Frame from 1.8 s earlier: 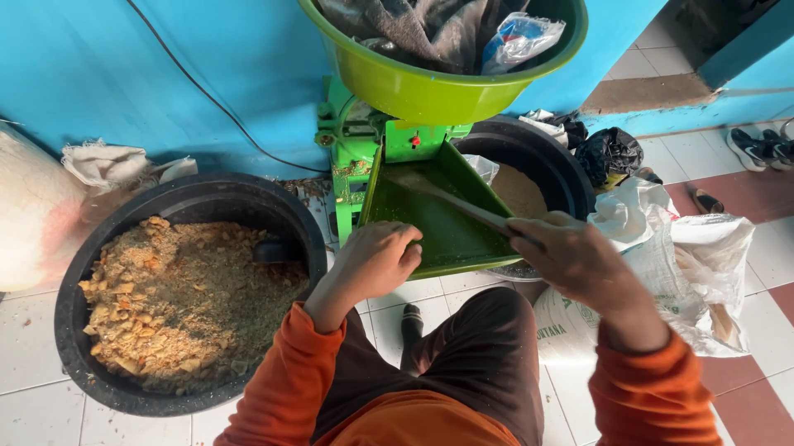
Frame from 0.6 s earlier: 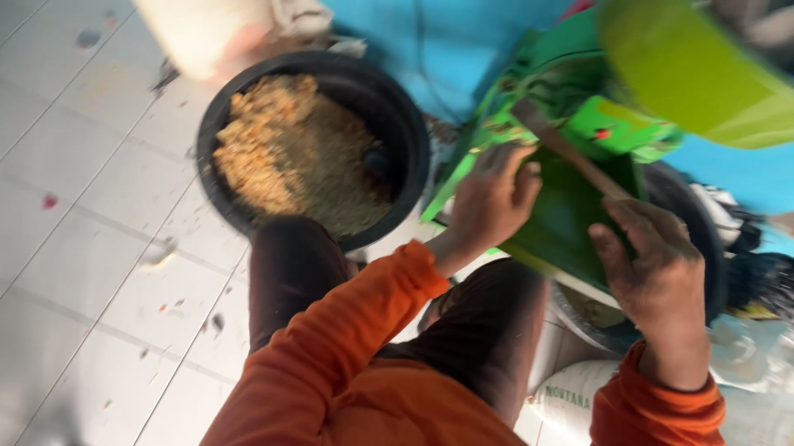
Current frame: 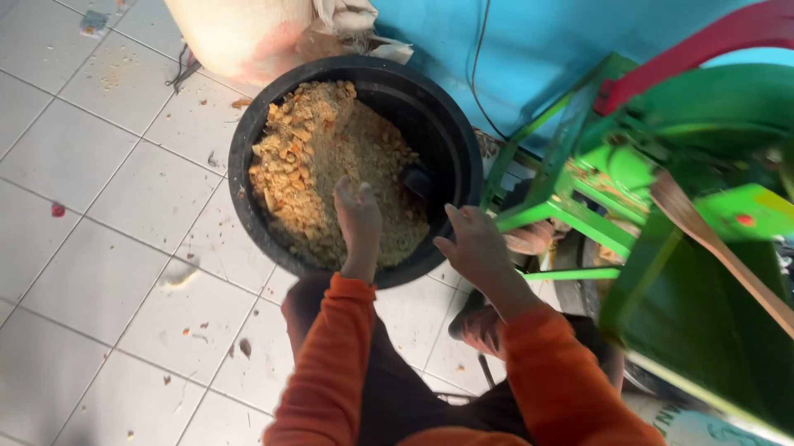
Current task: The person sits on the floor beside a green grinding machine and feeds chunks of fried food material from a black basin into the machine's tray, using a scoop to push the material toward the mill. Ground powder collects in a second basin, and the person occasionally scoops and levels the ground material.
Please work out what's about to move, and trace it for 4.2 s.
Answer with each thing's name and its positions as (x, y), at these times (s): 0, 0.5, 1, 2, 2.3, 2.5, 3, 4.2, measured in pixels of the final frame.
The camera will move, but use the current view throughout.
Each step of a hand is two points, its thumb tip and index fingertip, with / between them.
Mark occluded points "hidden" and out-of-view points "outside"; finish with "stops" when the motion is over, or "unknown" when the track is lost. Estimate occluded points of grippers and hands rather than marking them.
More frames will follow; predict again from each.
small black bowl with maroon interior: (418, 181) (412, 182) (372, 133) (383, 197) (387, 166) (391, 180) (402, 242) (418, 193)
left hand: (365, 184)/(346, 175) (416, 190)/(397, 179) (408, 200)/(394, 196) (408, 196)/(397, 195) (408, 196)/(398, 195) (409, 191)/(400, 188) (423, 198)/(415, 196) (423, 193)/(392, 170)
right hand: (435, 240)/(449, 203) (411, 204)/(409, 161) (381, 149)/(363, 119) (397, 202)/(371, 182) (387, 173)/(369, 156) (397, 201)/(389, 184) (404, 208)/(393, 202) (448, 180)/(428, 178)

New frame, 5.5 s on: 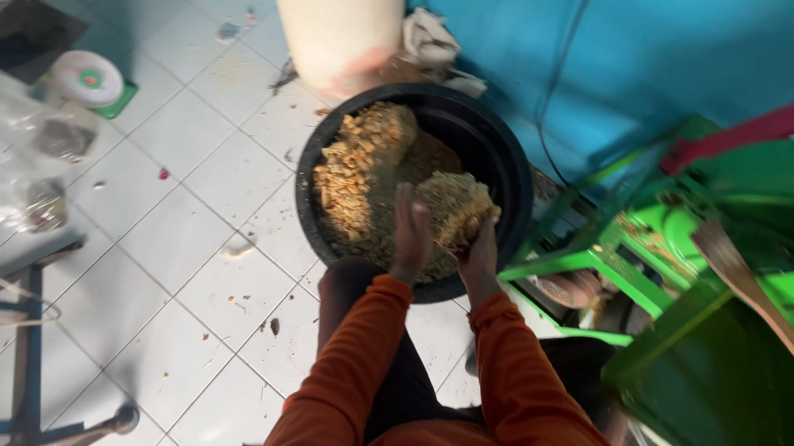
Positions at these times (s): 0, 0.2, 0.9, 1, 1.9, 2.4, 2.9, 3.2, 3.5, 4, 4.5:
small black bowl with maroon interior: (452, 218) (451, 214) (443, 266) (446, 288) outside (748, 418) (754, 407) outside outside outside outside
left hand: (424, 195)/(408, 170) (402, 186)/(399, 165) (381, 170)/(424, 185) (394, 169)/(444, 196) outside outside/(793, 311) (756, 285)/(747, 302) (758, 283)/(746, 297) (745, 276)/(727, 288) (713, 260)/(708, 274) (709, 272)/(701, 282)
right hand: (496, 210)/(472, 201) (497, 211)/(479, 200) (513, 258)/(474, 246) (523, 275)/(481, 266) outside/(790, 396) outside/(785, 365) outside outside (744, 433)/outside outside outside

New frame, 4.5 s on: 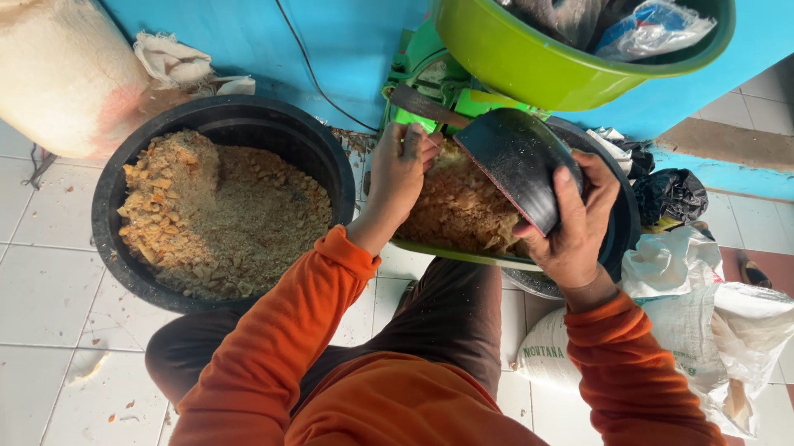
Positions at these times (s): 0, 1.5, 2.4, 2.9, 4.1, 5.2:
small black bowl with maroon interior: (519, 168) (236, 201) (215, 265) (218, 274) (235, 265) (235, 265)
left hand: (417, 127)/(423, 138) (187, 315)/(189, 307) (211, 281)/(195, 274) (218, 285)/(197, 293) (470, 187)/(473, 176) (452, 235)/(465, 232)
right hand: (513, 230)/(561, 167) (277, 228)/(303, 172) (473, 192)/(467, 158) (430, 228)/(415, 217) (477, 197)/(473, 182) (501, 224)/(502, 218)

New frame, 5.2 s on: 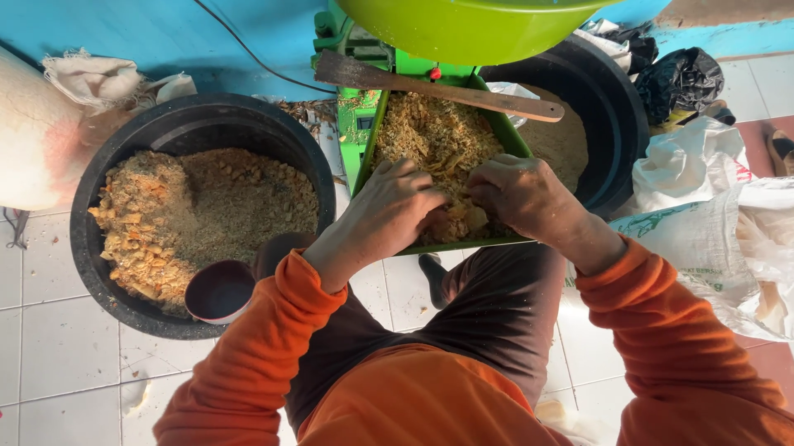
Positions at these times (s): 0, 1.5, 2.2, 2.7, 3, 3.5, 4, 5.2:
wooden spatula: (440, 92) (440, 92) (453, 144) (502, 151) (532, 153) (513, 158) (539, 142) (488, 142)
left hand: (426, 212)/(439, 205) (413, 198)/(410, 166) (419, 192)/(399, 172) (414, 134)/(403, 134) (407, 141)/(390, 149) (419, 134)/(406, 97) (421, 134)/(402, 129) (406, 131)/(384, 144)
right hand: (477, 189)/(475, 182) (424, 177)/(405, 188) (531, 185)/(506, 155) (567, 226)/(590, 210) (602, 203)/(660, 191) (559, 175)/(621, 183) (577, 135)/(633, 135) (522, 166)/(567, 167)

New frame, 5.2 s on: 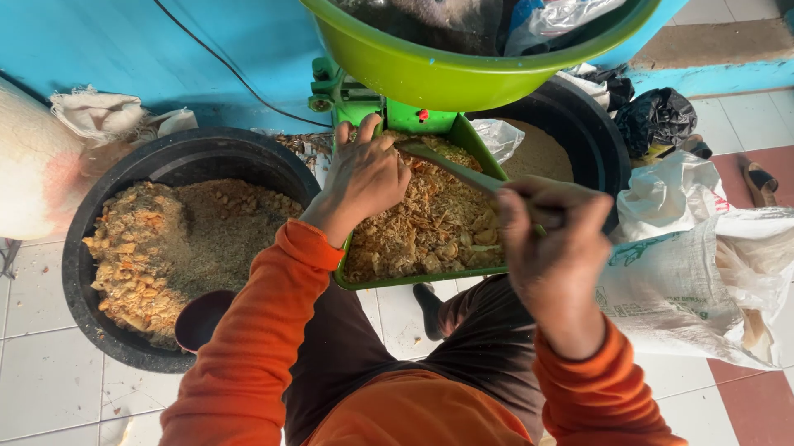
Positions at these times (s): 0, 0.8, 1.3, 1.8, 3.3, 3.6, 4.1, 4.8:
wooden spatula: (471, 177) (464, 175) (519, 191) (486, 183) (507, 199) (499, 198) (469, 188) (472, 203)
left hand: (398, 164)/(377, 177) (401, 167)/(376, 185) (405, 166)/(402, 154) (402, 177)/(400, 171) (405, 174)/(397, 169) (397, 172)/(381, 182) (394, 175)/(372, 184) (396, 176)/(387, 166)
right hand: (504, 199)/(544, 200) (498, 202)/(540, 199) (560, 205)/(609, 210) (517, 218)/(557, 219) (534, 215)/(572, 224) (525, 223)/(565, 229) (507, 227)/(542, 233) (491, 240)/(522, 241)

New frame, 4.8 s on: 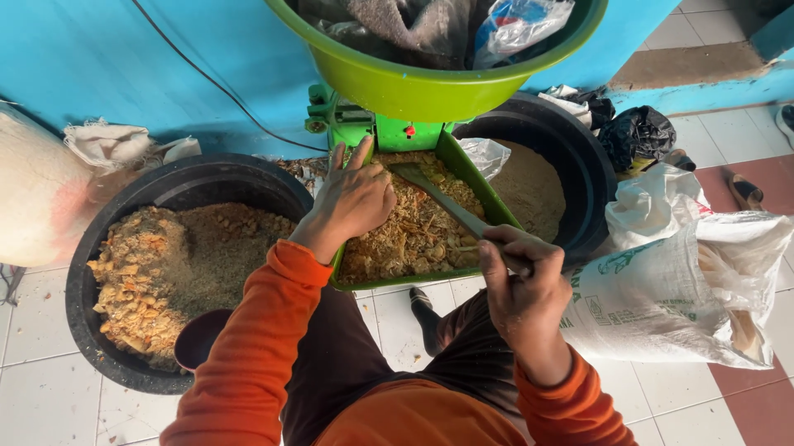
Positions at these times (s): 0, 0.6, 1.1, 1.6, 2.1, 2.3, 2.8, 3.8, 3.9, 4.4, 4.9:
wooden spatula: (457, 209) (476, 194) (473, 204) (445, 201) (463, 199) (481, 216) (435, 205) (536, 214) (539, 221) (492, 212) (476, 200)
left hand: (387, 190)/(379, 182) (395, 190)/(386, 187) (391, 188)/(381, 187) (384, 191)/(365, 205) (391, 191)/(374, 202) (388, 194)/(378, 198) (385, 200)/(376, 199) (415, 179)/(414, 167) (415, 179)/(417, 174) (402, 174)/(404, 184) (402, 193)/(384, 202)
right hand: (474, 241)/(503, 241) (506, 225)/(534, 225) (499, 228)/(524, 231) (476, 232)/(498, 231) (482, 232)/(505, 230) (525, 239)/(556, 240) (458, 244)/(484, 241) (615, 255)/(643, 256) (599, 252)/(630, 253) (518, 241)/(540, 241) (500, 230)/(511, 227)

